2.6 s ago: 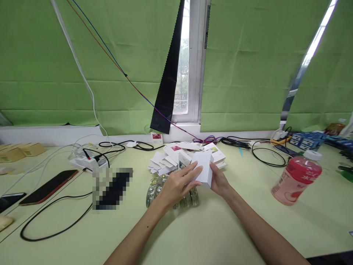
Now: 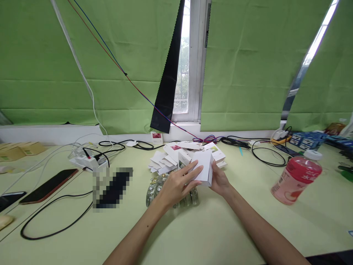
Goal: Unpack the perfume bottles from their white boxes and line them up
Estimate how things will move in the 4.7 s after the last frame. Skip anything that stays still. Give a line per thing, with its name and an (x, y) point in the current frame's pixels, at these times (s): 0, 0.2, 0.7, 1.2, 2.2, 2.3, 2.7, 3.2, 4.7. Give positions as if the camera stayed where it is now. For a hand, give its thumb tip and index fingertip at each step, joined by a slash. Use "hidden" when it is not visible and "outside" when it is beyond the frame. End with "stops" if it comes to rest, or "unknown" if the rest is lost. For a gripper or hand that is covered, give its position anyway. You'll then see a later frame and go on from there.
left hand: (198, 181)/(204, 167) (198, 181)/(203, 167) (198, 182)/(203, 168) (199, 183)/(202, 168) (204, 182)/(201, 166) (203, 181)/(201, 167) (202, 180)/(202, 167) (202, 180)/(202, 167) (193, 175)/(197, 164)

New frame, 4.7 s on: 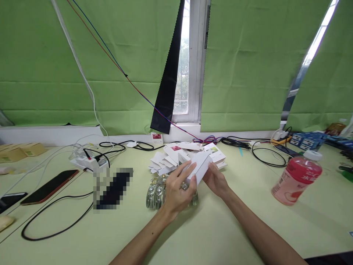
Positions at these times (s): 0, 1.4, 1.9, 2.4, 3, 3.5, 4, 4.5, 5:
plain white cardboard box insert: (200, 167) (201, 167) (201, 167) (200, 167) (191, 161) (179, 153) (177, 154) (182, 156) (183, 153)
left hand: (193, 176)/(197, 165) (195, 176)/(197, 164) (196, 177)/(197, 165) (194, 177)/(198, 166) (178, 163)/(187, 159) (164, 154)/(171, 155) (168, 157)/(180, 155) (173, 159)/(184, 155) (172, 157)/(186, 157)
right hand: (208, 162)/(202, 158) (211, 162)/(203, 155) (211, 162)/(203, 154) (210, 162)/(203, 155) (213, 159)/(207, 153) (194, 163)/(195, 138) (183, 168)/(175, 150) (188, 167)/(180, 151) (189, 159)/(183, 146)

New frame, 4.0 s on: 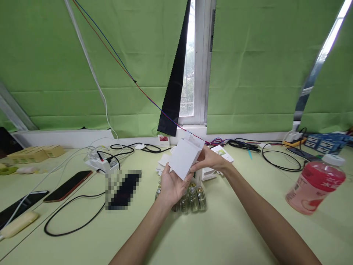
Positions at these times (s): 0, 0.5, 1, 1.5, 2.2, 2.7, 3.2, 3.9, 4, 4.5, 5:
plain white cardboard box insert: (185, 157) (190, 158) (191, 155) (208, 141) (207, 145) (202, 148) (199, 154) (199, 154) (198, 154) (198, 154) (196, 156)
white perfume box with green picture: (197, 175) (197, 175) (197, 175) (197, 175) (196, 167) (196, 170) (196, 173) stops
left hand: (176, 159)/(188, 158) (181, 161)/(192, 158) (180, 159)/(194, 159) (189, 162)/(190, 166) (198, 173)/(200, 162) (198, 171)/(198, 165) (198, 171)/(197, 165) (196, 169)/(199, 166) (195, 169)/(199, 166) (195, 170)/(195, 166) (195, 171)/(194, 165)
right hand: (191, 171)/(183, 152) (196, 170)/(188, 153) (197, 162)/(191, 149) (209, 144)/(207, 137) (205, 148)/(204, 138) (202, 146)/(200, 146) (198, 151)/(196, 154) (196, 150)/(195, 157) stops

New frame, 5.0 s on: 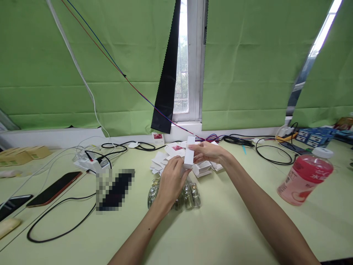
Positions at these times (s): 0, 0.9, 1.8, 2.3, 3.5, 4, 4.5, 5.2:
plain white cardboard box insert: (189, 154) (189, 154) (195, 147) (195, 146) (191, 152) (190, 153) (190, 155) (190, 157)
left hand: (188, 169)/(187, 163) (187, 168)/(187, 163) (190, 168)/(188, 165) (189, 169)/(190, 168) (188, 171)/(191, 172) (188, 172)/(191, 172) (188, 171)/(189, 164) (191, 171)/(190, 155)
right hand: (186, 147)/(187, 155) (186, 148)/(188, 155) (192, 141)/(193, 150) (193, 142)/(194, 146) (191, 156)/(188, 144) (191, 162)/(188, 148) (191, 166)/(188, 152) (190, 171)/(189, 154)

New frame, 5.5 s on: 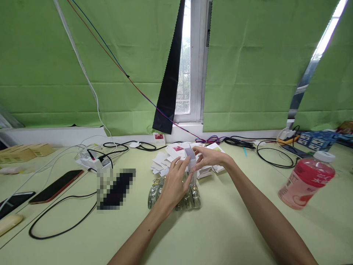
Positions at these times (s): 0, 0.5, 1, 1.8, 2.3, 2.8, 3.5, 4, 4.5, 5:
left hand: (191, 172)/(193, 157) (190, 172)/(193, 161) (191, 173)/(194, 167) (192, 173)/(193, 169) (192, 173)/(193, 170) (192, 173)/(193, 170) (193, 174)/(194, 172) (194, 173)/(195, 171) (191, 170)/(193, 163) (191, 173)/(195, 171)
right hand: (192, 171)/(189, 157) (191, 169)/(188, 160) (187, 157)/(190, 156) (195, 161)/(194, 156) (195, 163)/(195, 156) (195, 163)/(195, 156) (194, 162)/(194, 156) (192, 161)/(193, 157) (188, 159)/(194, 156) (187, 158)/(194, 154)

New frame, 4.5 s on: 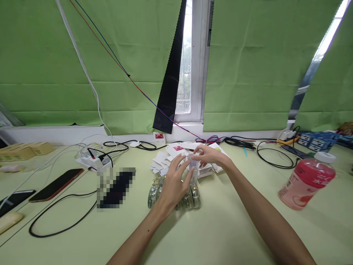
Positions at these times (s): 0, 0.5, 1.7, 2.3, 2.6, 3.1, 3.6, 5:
white perfume box with green picture: (192, 172) (193, 170) (190, 169) (189, 169) (189, 169) (189, 169) (193, 169) (224, 181)
left hand: (191, 169)/(193, 163) (191, 173)/(196, 171) (233, 236)/(218, 238) (233, 235)/(217, 237) (232, 237)/(218, 239) (233, 239)/(219, 240) (233, 240)/(218, 241) (234, 241)/(219, 244)
right hand: (189, 158)/(194, 156) (187, 157)/(194, 154) (190, 158)/(189, 155) (198, 152)/(198, 152) (199, 157)/(199, 156) (190, 159)/(189, 157) (199, 162)/(194, 158) (230, 173)/(229, 175)

